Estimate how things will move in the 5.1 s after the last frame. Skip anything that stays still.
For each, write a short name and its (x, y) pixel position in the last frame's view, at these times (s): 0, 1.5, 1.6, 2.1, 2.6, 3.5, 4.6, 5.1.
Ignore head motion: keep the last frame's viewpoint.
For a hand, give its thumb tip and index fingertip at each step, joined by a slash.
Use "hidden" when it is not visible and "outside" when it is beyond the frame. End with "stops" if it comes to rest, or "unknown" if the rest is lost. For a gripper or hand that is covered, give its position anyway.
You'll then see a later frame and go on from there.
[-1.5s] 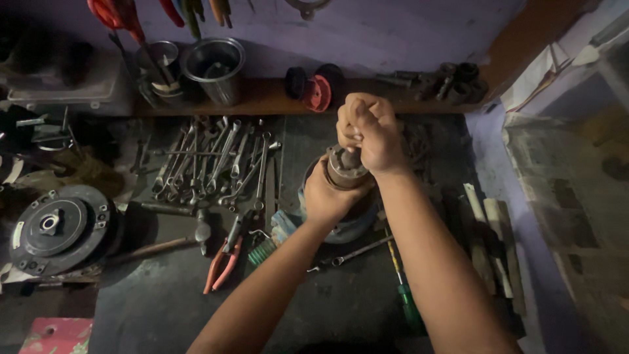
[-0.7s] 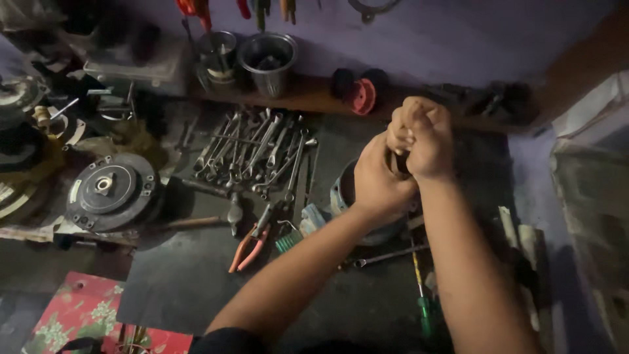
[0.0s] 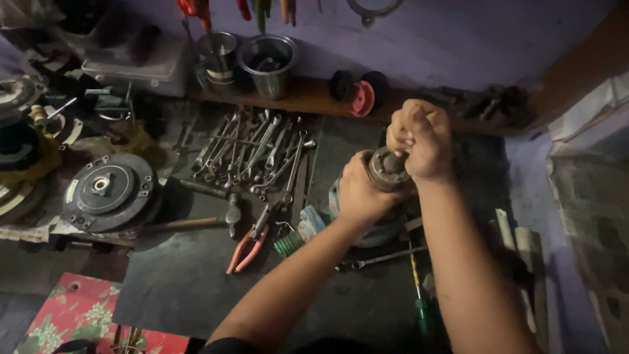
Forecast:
left hand: (412, 189)/(373, 155) (413, 199)/(384, 164) (414, 197)/(385, 163) (413, 195)/(385, 162) (411, 199)/(383, 160) (398, 215)/(373, 159) (402, 190)/(387, 148) (408, 209)/(385, 152)
right hand: (422, 111)/(418, 136) (426, 109)/(423, 134) (424, 111)/(422, 135) (426, 109)/(424, 134) (428, 111)/(426, 135) (436, 108)/(429, 132) (420, 114)/(413, 130) (410, 106)/(421, 112)

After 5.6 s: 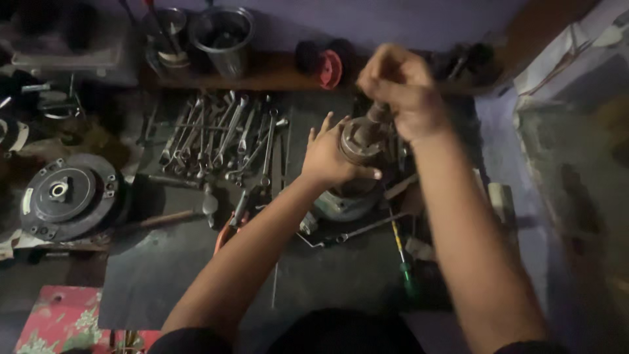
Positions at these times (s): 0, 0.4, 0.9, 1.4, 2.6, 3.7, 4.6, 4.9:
left hand: (378, 181)/(352, 120) (371, 152)/(356, 120) (375, 158)/(374, 124) (373, 175)/(349, 126) (378, 160)/(357, 108) (372, 177)/(347, 125) (374, 183)/(349, 129) (368, 165)/(353, 126)
right hand: (369, 80)/(380, 78) (336, 98)/(362, 89) (340, 100)/(369, 77) (379, 82)/(389, 72) (354, 89)/(371, 85) (350, 101)/(373, 88) (354, 102)/(373, 107) (341, 87)/(354, 110)

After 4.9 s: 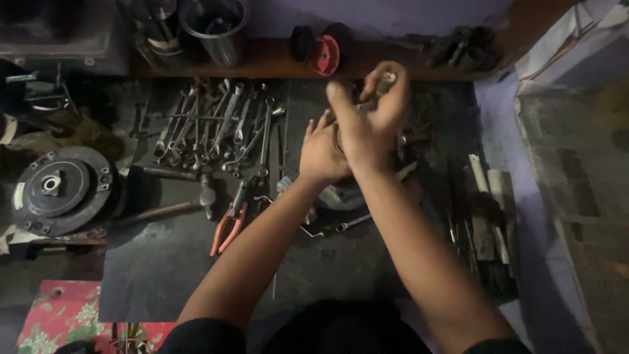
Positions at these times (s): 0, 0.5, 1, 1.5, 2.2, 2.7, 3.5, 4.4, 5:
left hand: (369, 156)/(352, 116) (365, 157)/(352, 120) (368, 159)/(340, 122) (371, 170)/(335, 124) (365, 145)/(343, 112) (373, 145)/(348, 102) (384, 187)/(371, 74) (413, 84)/(437, 66) (411, 70)/(426, 70)
right hand: (342, 76)/(355, 99) (340, 105)/(369, 71) (344, 92)/(366, 73) (348, 86)/(364, 72) (335, 104)/(366, 83) (340, 100)/(369, 73) (388, 153)/(380, 128) (428, 146)/(443, 119) (347, 185)/(384, 123)

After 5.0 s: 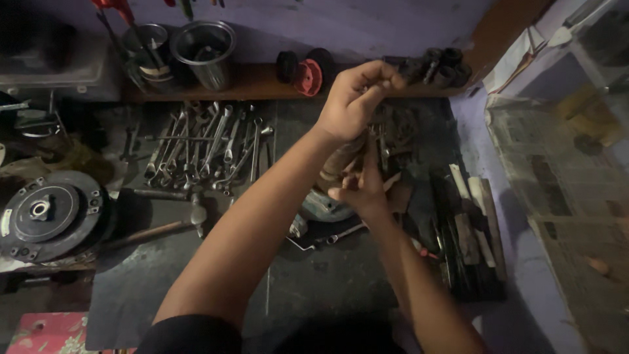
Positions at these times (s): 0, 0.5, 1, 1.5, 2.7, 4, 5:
left hand: (384, 85)/(397, 85) (411, 93)/(375, 96) (418, 107)/(375, 95) (408, 107)/(371, 97) (384, 98)/(356, 123) (393, 107)/(373, 118) (393, 93)/(367, 116)
right hand: (333, 194)/(365, 135) (337, 178)/(363, 135) (332, 190)/(358, 134) (332, 184)/(369, 126) (330, 196)/(349, 140) (332, 195)/(348, 145) (347, 193)/(351, 158)

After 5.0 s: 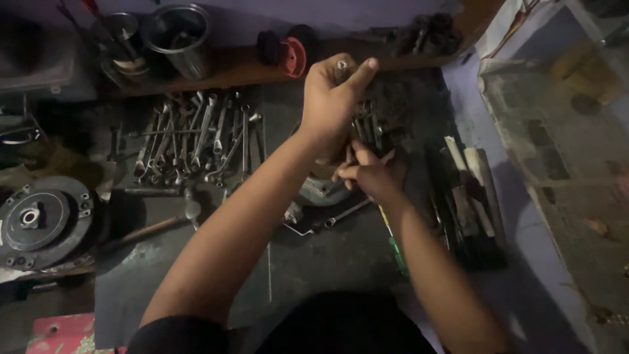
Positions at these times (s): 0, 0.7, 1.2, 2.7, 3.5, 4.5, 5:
left hand: (373, 60)/(348, 88) (373, 63)/(337, 87) (375, 67)/(339, 89) (370, 82)/(335, 90) (363, 59)/(348, 87) (372, 72)/(343, 92) (372, 78)/(347, 98)
right hand: (338, 172)/(341, 135) (349, 159)/(347, 136) (328, 149)/(346, 128) (326, 158)/(340, 138) (333, 139)/(347, 109) (323, 155)/(336, 119) (333, 157)/(353, 125)

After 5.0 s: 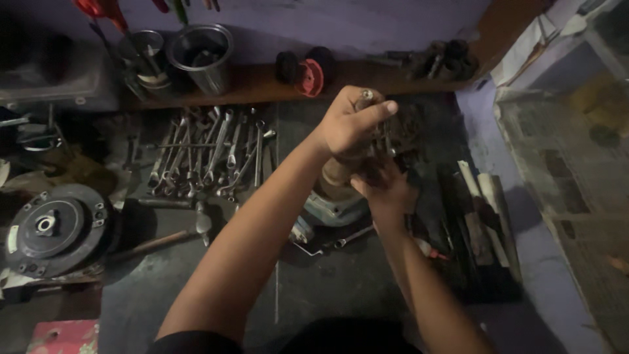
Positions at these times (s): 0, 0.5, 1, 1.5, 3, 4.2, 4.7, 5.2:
left hand: (395, 104)/(369, 122) (390, 100)/(363, 118) (390, 99)/(362, 116) (390, 103)/(361, 116) (380, 87)/(368, 113) (384, 93)/(361, 101) (380, 86)/(357, 99) (381, 101)/(368, 112)
right hand: (350, 177)/(371, 146) (339, 168)/(361, 125) (335, 175)/(362, 127) (342, 171)/(367, 124) (342, 172)/(362, 130) (341, 171)/(365, 120) (336, 182)/(355, 141) (343, 166)/(365, 115)

